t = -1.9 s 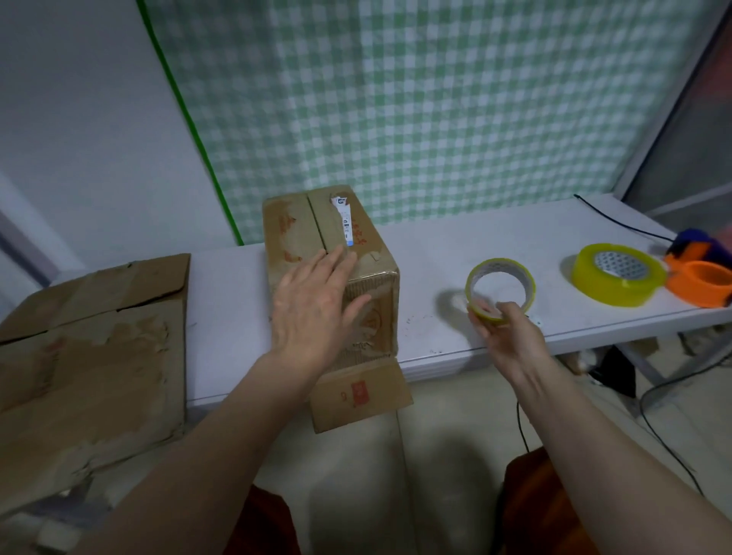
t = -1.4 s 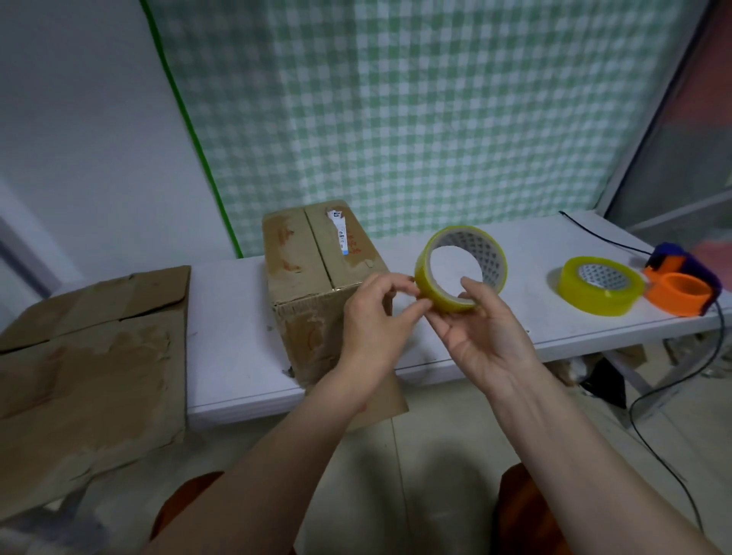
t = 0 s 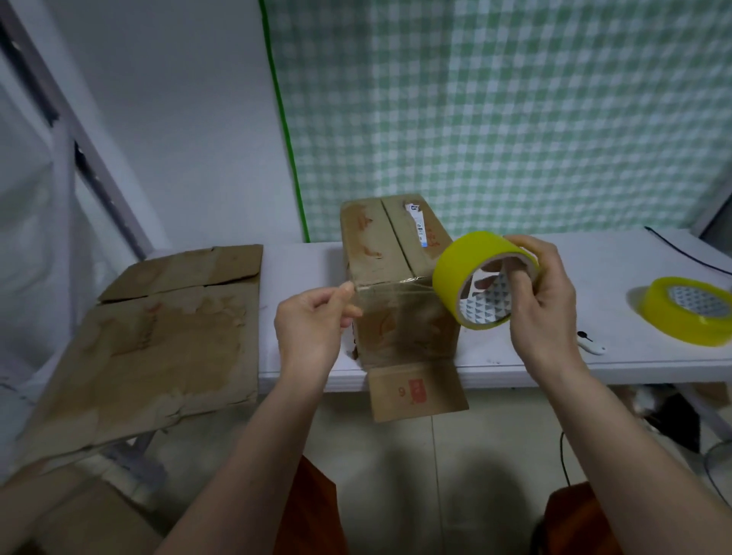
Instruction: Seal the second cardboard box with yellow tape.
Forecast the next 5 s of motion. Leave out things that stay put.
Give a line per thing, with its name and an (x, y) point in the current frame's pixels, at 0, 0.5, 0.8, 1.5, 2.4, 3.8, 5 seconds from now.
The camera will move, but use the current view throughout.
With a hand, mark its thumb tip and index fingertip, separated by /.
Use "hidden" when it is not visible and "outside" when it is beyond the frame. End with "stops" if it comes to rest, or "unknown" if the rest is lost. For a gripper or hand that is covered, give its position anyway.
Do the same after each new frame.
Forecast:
thin yellow tape roll: (485, 279) (472, 246) (462, 245) (467, 249) (509, 263) (520, 287) (521, 262)
small white box cutter: (589, 343) hidden hidden hidden hidden hidden (526, 297)
left hand: (346, 281)/(356, 295) (344, 265)/(353, 274) (346, 273)/(357, 288) (399, 327)/(392, 268) (455, 309)/(433, 244) (542, 276)/(506, 281) (519, 267)/(503, 259)
right hand: (517, 273)/(503, 245) (503, 238)/(477, 192) (493, 234)/(463, 194) (488, 249)/(477, 221) (546, 262)/(528, 231) (550, 295)/(541, 265) (521, 303)/(507, 274)

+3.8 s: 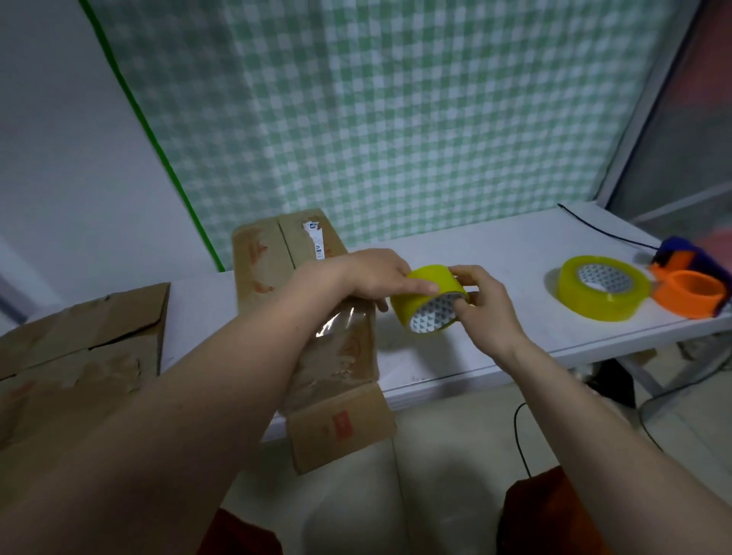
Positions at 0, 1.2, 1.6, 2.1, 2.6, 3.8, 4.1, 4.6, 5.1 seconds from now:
small cardboard box with white label: (309, 320) (309, 320) (309, 320) (309, 320) (309, 320) (291, 318) (295, 318) (291, 314) (285, 315)
thin yellow tape roll: (428, 299) (421, 272) (416, 262) (478, 258) (430, 317) stops
small white box cutter: hidden (417, 321) (409, 345) (480, 342) (502, 335) (497, 343) stops
left hand: (440, 289)/(412, 295) (420, 280)/(403, 273) (416, 270)/(396, 264) (483, 283)/(448, 280) (442, 348)/(430, 330) (299, 336)/(284, 293) (308, 347)/(274, 295) (276, 392)/(246, 298) (199, 369)/(237, 296)
right hand: (459, 302)/(446, 272) (418, 326)/(398, 297) (411, 345)/(402, 332) (478, 345)/(476, 340) (501, 334)/(511, 333) (320, 266)/(311, 271) (314, 318)/(315, 273) (243, 345)/(258, 297) (234, 359)/(250, 305)

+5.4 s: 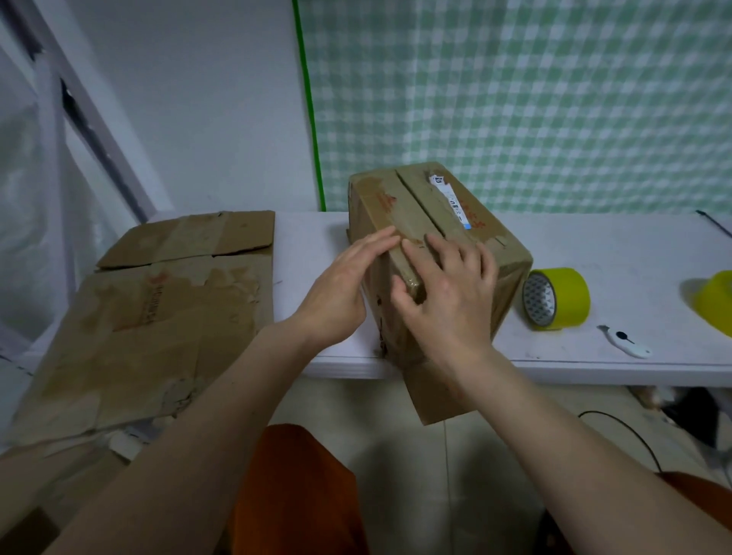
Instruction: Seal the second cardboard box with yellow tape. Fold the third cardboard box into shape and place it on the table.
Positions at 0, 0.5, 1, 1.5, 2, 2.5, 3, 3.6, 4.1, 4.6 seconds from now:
small cardboard box with white label: (432, 263) (436, 258) (443, 254) (378, 257) (342, 251) (343, 251) (284, 180) hidden outside outside
left hand: (344, 290)/(392, 235) (428, 258)/(419, 248) (406, 260)/(412, 231) (399, 266)/(389, 212) (382, 313)/(400, 234) (379, 277)/(383, 230) (173, 188)/(196, 246) unknown
right hand: (396, 274)/(408, 246) (490, 229)/(486, 216) (533, 238)/(479, 248) (453, 294)/(456, 288) (423, 316)/(427, 308) (387, 335)/(387, 338) (395, 249)/(374, 238) outside outside outside

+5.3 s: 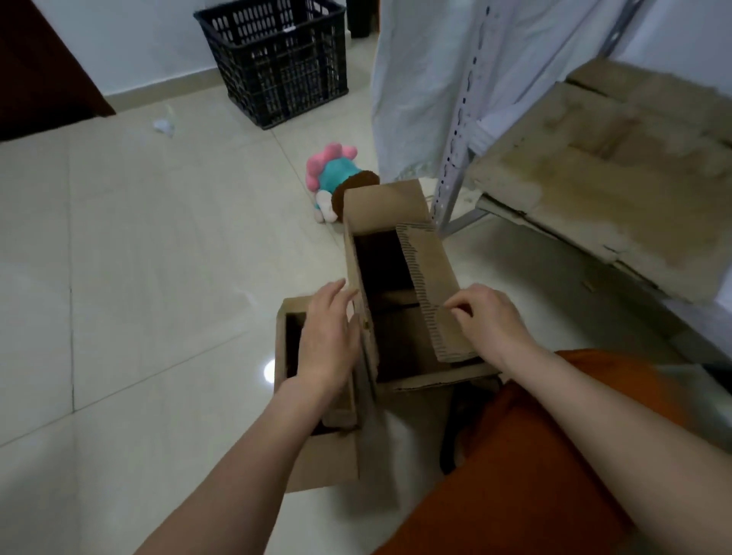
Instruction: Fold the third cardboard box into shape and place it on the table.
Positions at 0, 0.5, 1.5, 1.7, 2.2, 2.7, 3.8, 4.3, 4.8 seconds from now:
larger worn brown cardboard box: (623, 172) (623, 172) (643, 166) (663, 150) outside outside outside outside outside
left hand: (354, 312)/(354, 283) (593, 241)/(602, 190) (644, 264)/(655, 200) (679, 242)/(694, 170) outside outside unknown
right hand: (451, 304)/(441, 303) (654, 295)/(666, 255) outside outside outside unknown

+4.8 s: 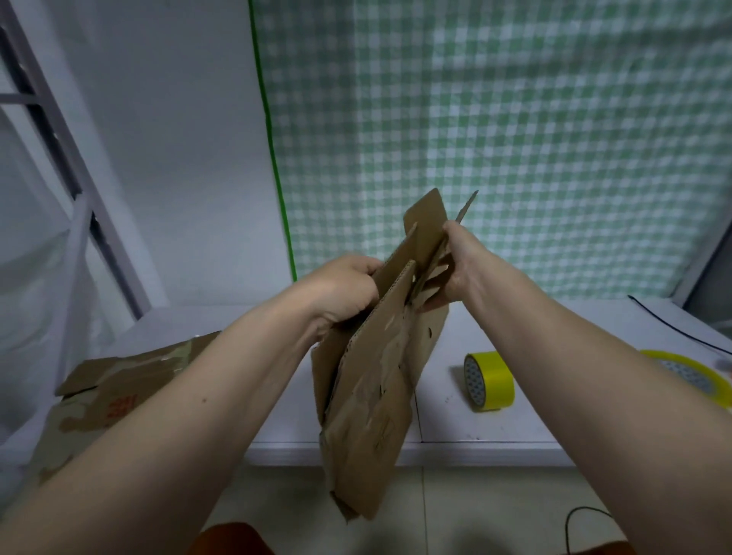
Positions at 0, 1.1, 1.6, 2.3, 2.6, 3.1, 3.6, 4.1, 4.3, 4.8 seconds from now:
larger worn brown cardboard box: (383, 355) (372, 337) (365, 330) (364, 334) (364, 333) (366, 317) stops
left hand: (379, 310)/(408, 295) (280, 263)/(297, 260) (284, 258)/(307, 235) (283, 292)/(302, 281) (264, 308)/(291, 282) (266, 254)/(263, 277) (252, 263)/(236, 264) (275, 275)/(278, 277) (266, 259)/(283, 250) (330, 304)/(290, 251)
right hand: (427, 238)/(408, 251) (465, 275)/(460, 281) (449, 288)/(444, 293) (453, 289)/(448, 298) (453, 288)/(442, 293) (453, 279)/(441, 286) (463, 280)/(449, 288) (460, 291)/(464, 236) stops

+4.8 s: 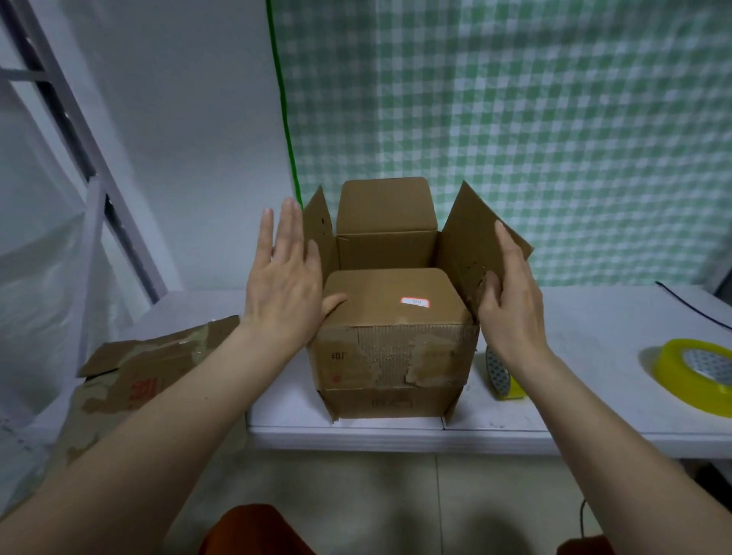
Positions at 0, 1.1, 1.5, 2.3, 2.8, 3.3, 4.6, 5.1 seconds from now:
larger worn brown cardboard box: (395, 306) (396, 302) (398, 299) (389, 310) (385, 315) (388, 319) (371, 340) (351, 328)
left hand: (354, 289)/(311, 234) (390, 288)/(369, 247) (385, 287)/(368, 238) (345, 270)/(296, 194) (351, 293)/(353, 255) (373, 302)/(358, 268) (363, 281)/(335, 241) (339, 255)/(307, 238)
right hand: (493, 274)/(501, 221) (429, 222)/(438, 217) (434, 205)/(458, 197) (382, 263)/(381, 245) (396, 239)/(395, 229) (414, 263)/(430, 263) (428, 288)/(430, 280) (425, 259)/(413, 267)

